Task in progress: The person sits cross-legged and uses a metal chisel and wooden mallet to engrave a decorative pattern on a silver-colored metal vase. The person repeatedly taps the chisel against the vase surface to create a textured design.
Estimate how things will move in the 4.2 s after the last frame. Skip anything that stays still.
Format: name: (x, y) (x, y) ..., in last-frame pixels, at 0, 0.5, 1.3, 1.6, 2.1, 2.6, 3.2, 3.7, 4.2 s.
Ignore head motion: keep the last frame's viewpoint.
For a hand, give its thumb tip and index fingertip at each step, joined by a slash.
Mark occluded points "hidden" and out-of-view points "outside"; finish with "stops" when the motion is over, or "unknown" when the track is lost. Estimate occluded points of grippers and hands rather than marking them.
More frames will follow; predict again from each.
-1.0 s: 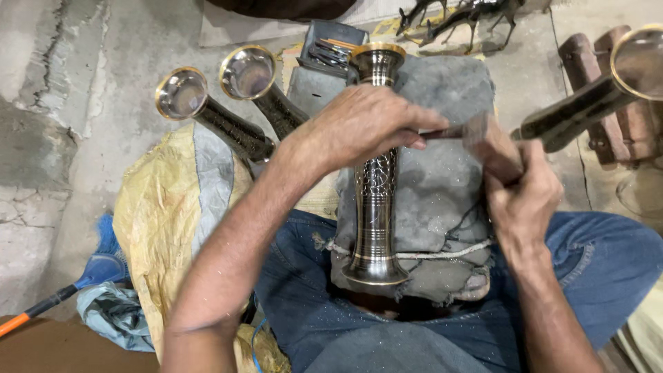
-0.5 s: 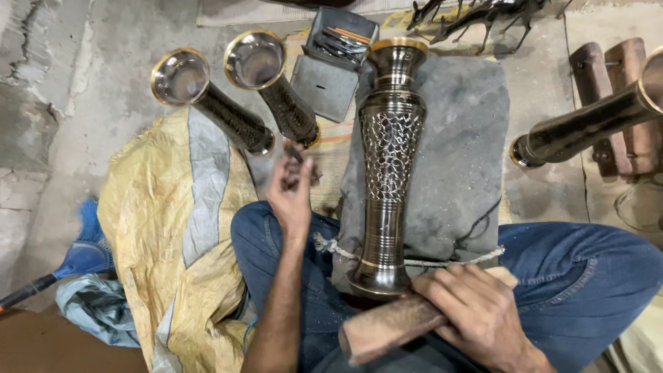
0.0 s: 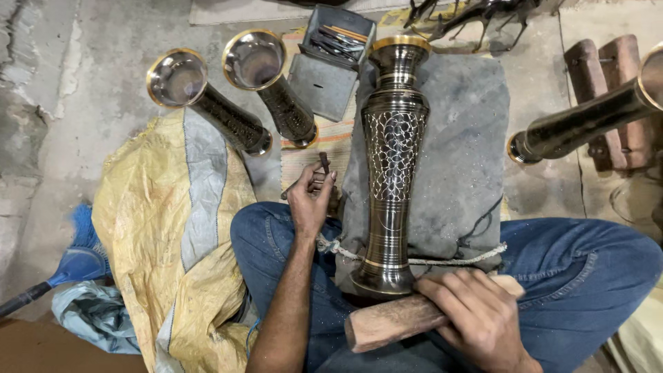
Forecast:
metal chisel: (322, 170) (324, 168) (309, 151) (329, 88) (384, 52) (396, 55) (454, 77) (461, 92) (320, 189)
wooden mallet: (425, 313) (424, 320) (431, 298) (430, 292) (496, 49) outside (571, 64) (531, 110) (466, 249)
left hand: (335, 167)/(325, 154) (336, 168)/(326, 154) (325, 149)/(315, 136) (350, 103)/(338, 82) (402, 73)/(382, 41) (410, 76)/(396, 48) (442, 102)/(457, 66) (449, 110)/(475, 79) (331, 188)/(322, 171)
right hand: (431, 305)/(425, 277) (429, 313)/(424, 286) (437, 310)/(433, 270) (434, 306)/(428, 262) (508, 86)/(522, 41) (496, 7)/outside (523, 108)/(551, 79) (521, 132)/(553, 119) (472, 239)/(483, 230)

